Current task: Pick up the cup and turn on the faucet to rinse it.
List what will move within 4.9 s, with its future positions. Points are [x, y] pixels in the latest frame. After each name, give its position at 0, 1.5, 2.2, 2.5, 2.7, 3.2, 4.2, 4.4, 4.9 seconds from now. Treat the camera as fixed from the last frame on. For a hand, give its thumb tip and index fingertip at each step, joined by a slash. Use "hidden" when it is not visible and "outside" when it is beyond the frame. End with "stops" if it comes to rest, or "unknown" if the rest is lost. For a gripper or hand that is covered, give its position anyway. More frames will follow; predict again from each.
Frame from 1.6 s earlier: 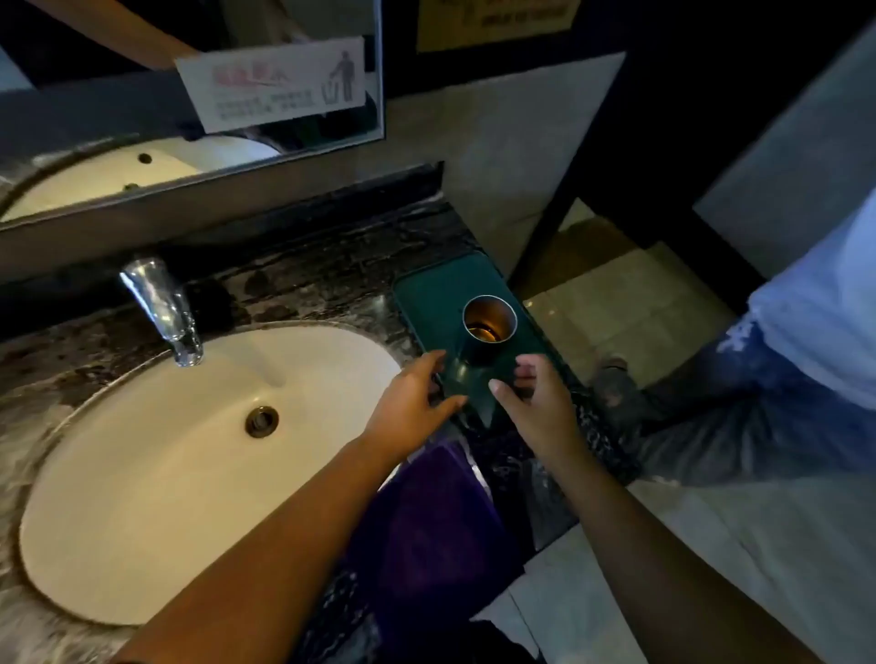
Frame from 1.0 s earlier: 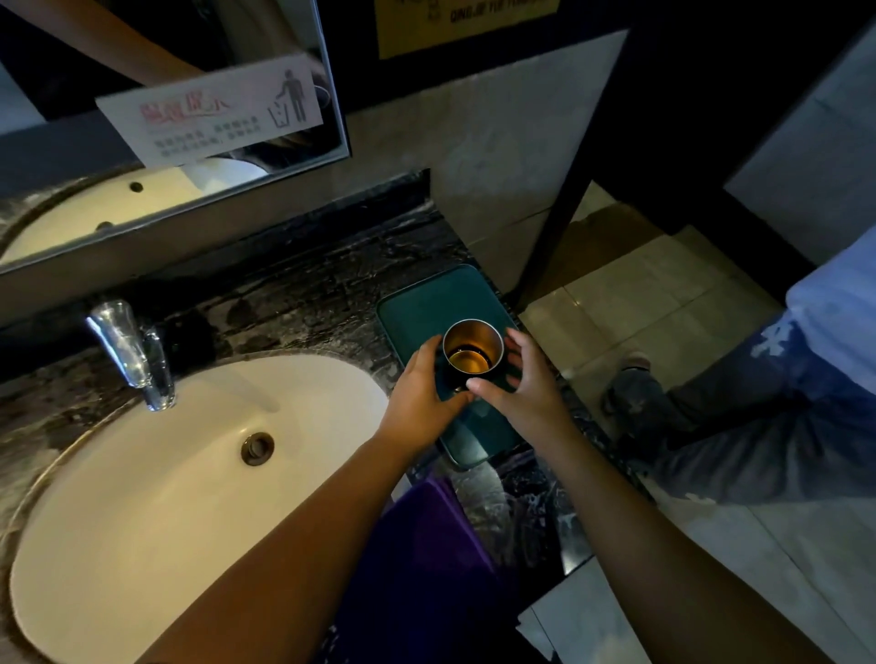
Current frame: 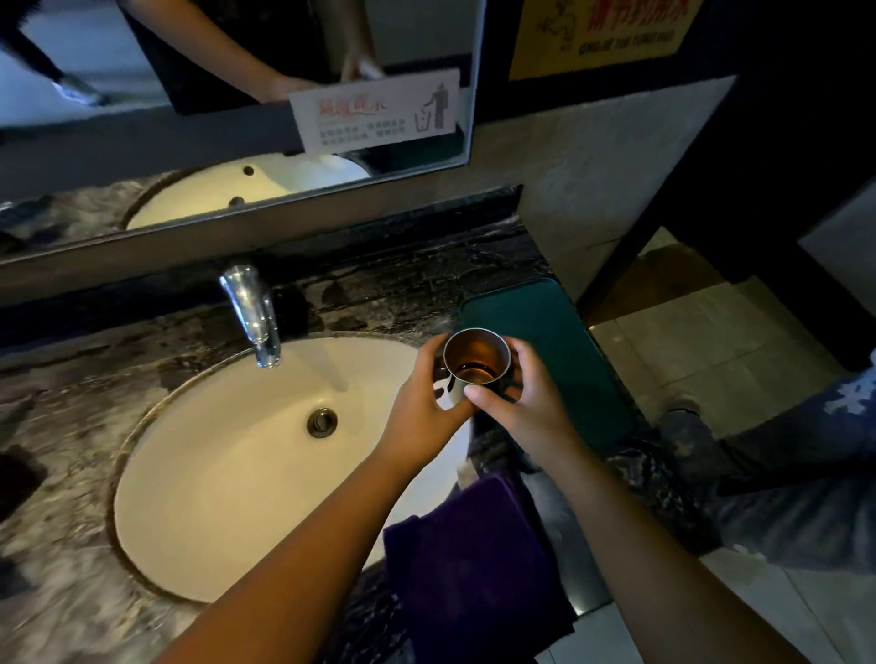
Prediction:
dark green metal cup: [476, 363] [297, 400] [295, 390] [302, 392] [300, 395] [297, 387] stops
left hand: [488, 392]/[455, 335] [249, 346]/[213, 306] [278, 340]/[220, 264] [262, 335]/[225, 295] [259, 334]/[239, 314] [250, 333]/[264, 335] [251, 329]/[262, 340] [249, 324]/[262, 336] [248, 321]/[257, 330]
right hand: [466, 389]/[489, 341] [279, 421]/[302, 381] [277, 409]/[300, 371] [283, 414]/[306, 372] [286, 415]/[304, 375] [283, 410]/[300, 369] stops

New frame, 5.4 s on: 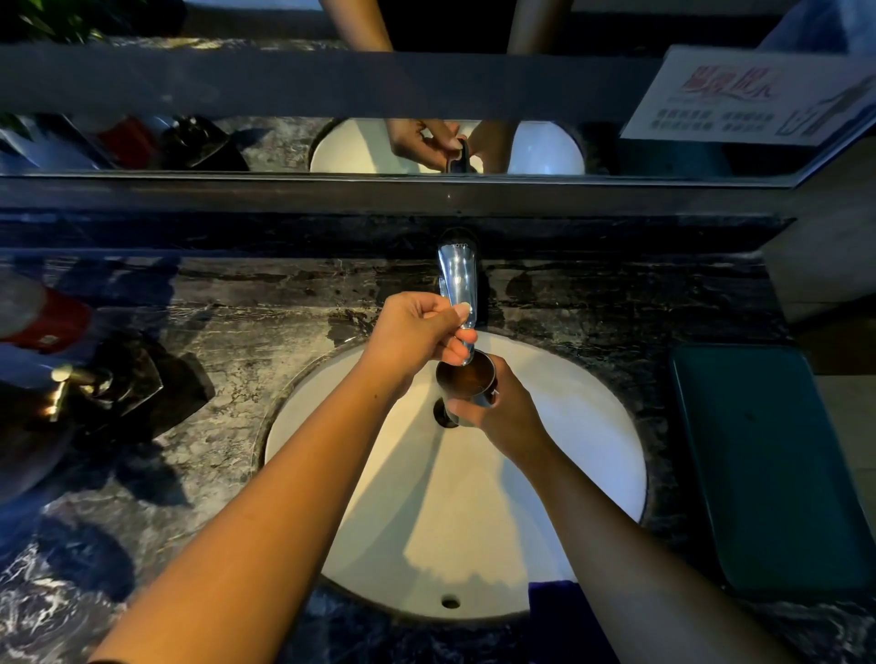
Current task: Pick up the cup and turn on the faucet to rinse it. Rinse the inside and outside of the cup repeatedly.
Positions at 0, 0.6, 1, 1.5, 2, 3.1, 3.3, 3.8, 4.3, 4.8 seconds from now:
dark green metal cup: [465, 383] [464, 388] [467, 393] [468, 398] [466, 404] [466, 398] [462, 398] [453, 403] [440, 397] [445, 392]
left hand: [460, 310]/[465, 320] [443, 322]/[452, 329] [427, 375]/[433, 369] [443, 381]/[459, 375] [437, 382]/[453, 374] [438, 383]/[451, 368] [438, 367]/[448, 365] [456, 388]/[444, 369] [449, 384]/[425, 372] [447, 370]/[429, 374]
right hand: [446, 403]/[463, 364] [449, 407]/[460, 373] [451, 410]/[463, 371] [451, 411]/[456, 371] [445, 394]/[460, 373] [458, 385]/[460, 364] [459, 384]/[457, 370] [458, 380]/[442, 379] [451, 374]/[442, 373] [454, 366]/[447, 370]

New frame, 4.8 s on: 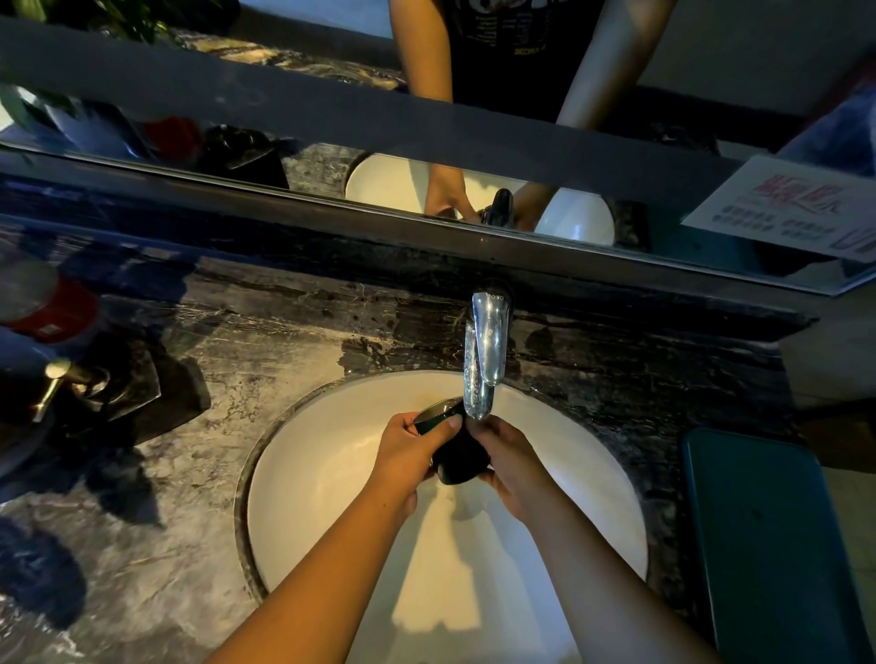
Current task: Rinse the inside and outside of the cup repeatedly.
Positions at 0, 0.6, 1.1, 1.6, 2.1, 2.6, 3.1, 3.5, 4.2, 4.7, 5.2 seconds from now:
dark green metal cup: [452, 441] [454, 431] [446, 431] [464, 438] [470, 434] [480, 438] [463, 441] [448, 431] [438, 417] [435, 423] [439, 424]
left hand: [458, 418]/[436, 418] [451, 412]/[453, 418] [460, 435]/[436, 404] [479, 477]/[464, 412] [481, 459]/[480, 408] [494, 456]/[489, 419] [482, 442]/[453, 392] [461, 429]/[443, 405] [457, 424]/[432, 390] [453, 439]/[433, 403] [445, 446]/[431, 404]
right hand: [465, 415]/[457, 417] [458, 426]/[464, 415] [472, 434]/[467, 426] [484, 421]/[465, 438] [493, 423]/[468, 431] [500, 433]/[467, 445] [498, 425]/[474, 436] [481, 429]/[469, 413] [473, 429]/[463, 414] [461, 415]/[449, 411] [462, 416]/[452, 415]

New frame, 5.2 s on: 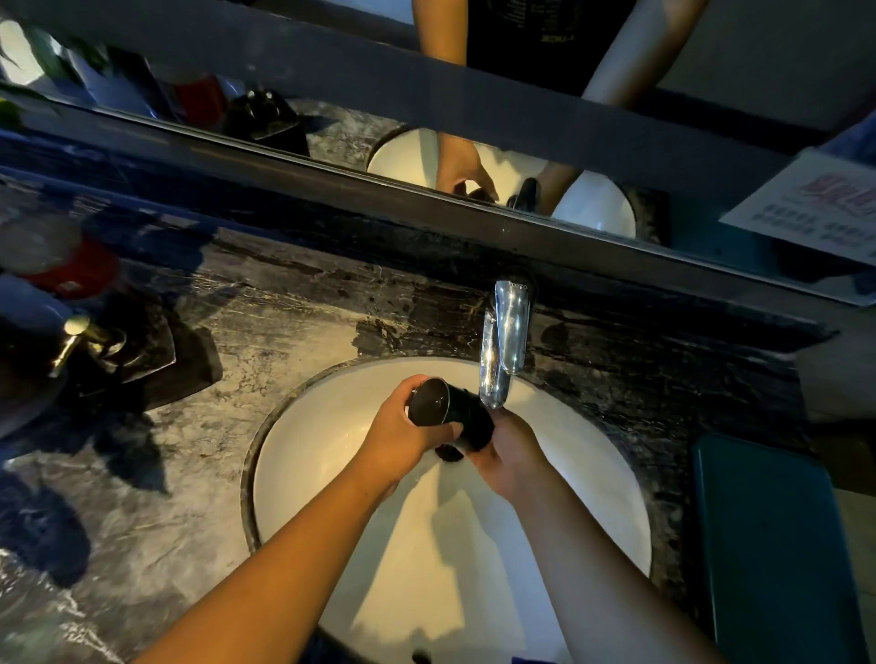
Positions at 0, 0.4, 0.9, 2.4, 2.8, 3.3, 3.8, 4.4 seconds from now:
dark green metal cup: [450, 412] [457, 421] [468, 437] [467, 428] [464, 431] [466, 426] [464, 424] [470, 432]
left hand: [457, 433]/[444, 391] [461, 411]/[451, 376] [466, 430]/[472, 388] [464, 417]/[466, 384] [473, 394]/[460, 399] [474, 389]/[456, 388] [460, 413]/[454, 388] [474, 426]/[461, 397]
right hand: [473, 406]/[462, 404] [477, 410]/[464, 406] [479, 408]/[462, 424] [476, 402]/[463, 411] [469, 406]/[471, 410] [475, 403]/[473, 409] [470, 402]/[465, 409] [484, 409]/[470, 417]

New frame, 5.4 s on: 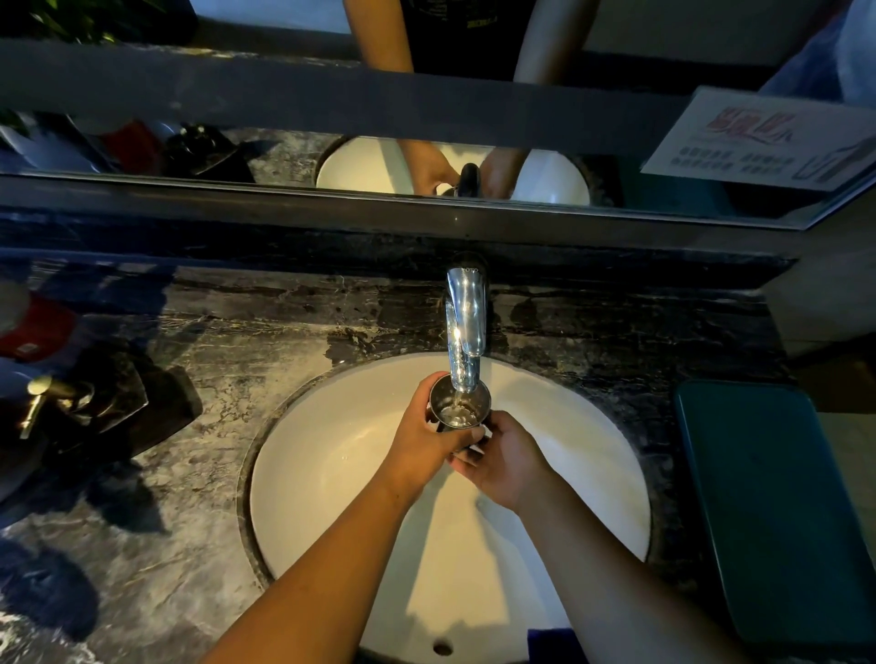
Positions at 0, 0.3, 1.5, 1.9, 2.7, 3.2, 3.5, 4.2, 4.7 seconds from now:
dark green metal cup: [458, 404] [459, 405] [441, 400] [430, 410] [439, 420] [431, 414] [429, 421] [428, 427] [429, 420]
left hand: [473, 440]/[458, 382] [474, 439]/[465, 376] [462, 431]/[434, 378] [436, 441]/[435, 391] [425, 396]/[440, 415] [406, 395]/[434, 411] [426, 391]/[440, 414] [422, 399]/[438, 424] [400, 396]/[427, 408]
right hand: [473, 416]/[455, 414] [475, 409]/[463, 407] [452, 420]/[442, 425] [448, 430]/[442, 437] [452, 418]/[458, 431] [447, 425]/[442, 433] [444, 406]/[452, 408] [446, 417]/[448, 413] [451, 420]/[446, 424]

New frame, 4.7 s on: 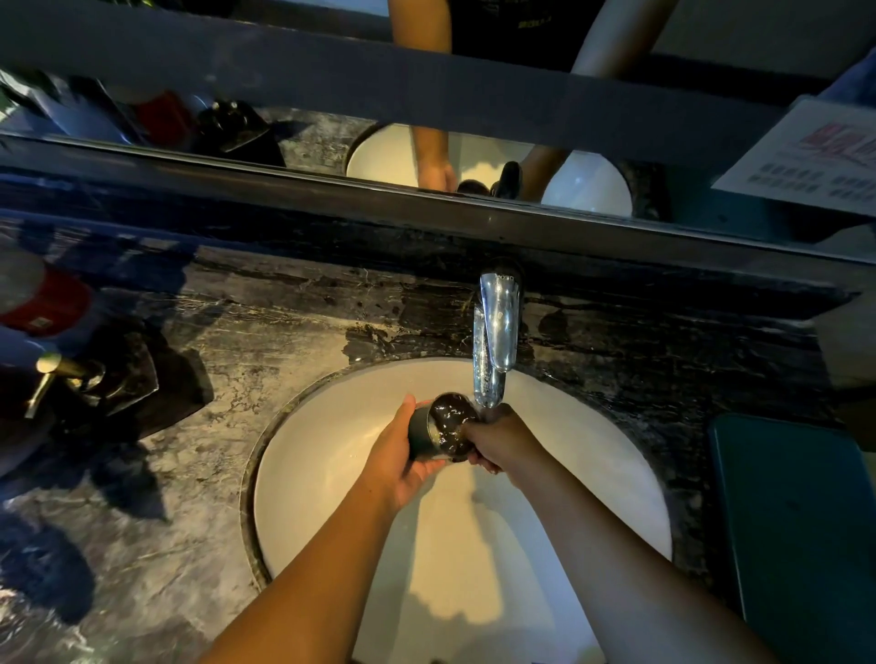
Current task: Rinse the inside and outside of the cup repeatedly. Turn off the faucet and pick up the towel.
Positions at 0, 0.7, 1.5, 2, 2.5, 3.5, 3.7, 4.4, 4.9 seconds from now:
dark green metal cup: [443, 427] [443, 423] [441, 447] [437, 457] [461, 479] [535, 435] [535, 433] [539, 439] [539, 471]
left hand: [416, 400]/[442, 414] [420, 404]/[449, 419] [427, 419]/[431, 449] [438, 423]/[409, 452] [436, 456]/[464, 458] [502, 355]/[503, 381] [497, 352]/[502, 377] [491, 370]/[495, 403] [522, 514]/[512, 458]
right hand: [466, 431]/[462, 434] [473, 417]/[461, 432] [456, 436]/[438, 429] [451, 448]/[433, 444] [457, 474]/[464, 448] [506, 452]/[541, 401] [505, 451]/[538, 399] [514, 455]/[546, 404] [520, 478]/[544, 429]

